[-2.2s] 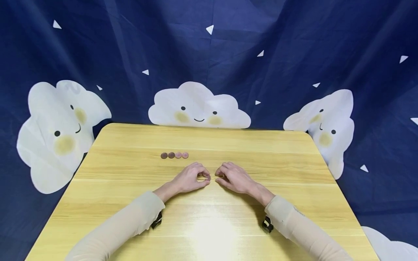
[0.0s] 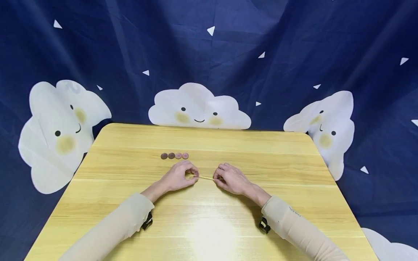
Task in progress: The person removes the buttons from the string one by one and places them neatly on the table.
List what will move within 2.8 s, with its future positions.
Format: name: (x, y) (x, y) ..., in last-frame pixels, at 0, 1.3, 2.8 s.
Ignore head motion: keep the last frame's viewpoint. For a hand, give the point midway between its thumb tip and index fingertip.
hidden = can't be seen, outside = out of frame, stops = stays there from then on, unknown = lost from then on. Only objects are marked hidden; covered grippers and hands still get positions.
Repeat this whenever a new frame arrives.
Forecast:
small brown button: (197, 176) (175, 170) (157, 157)
left hand: (196, 178) (174, 170) (155, 157)

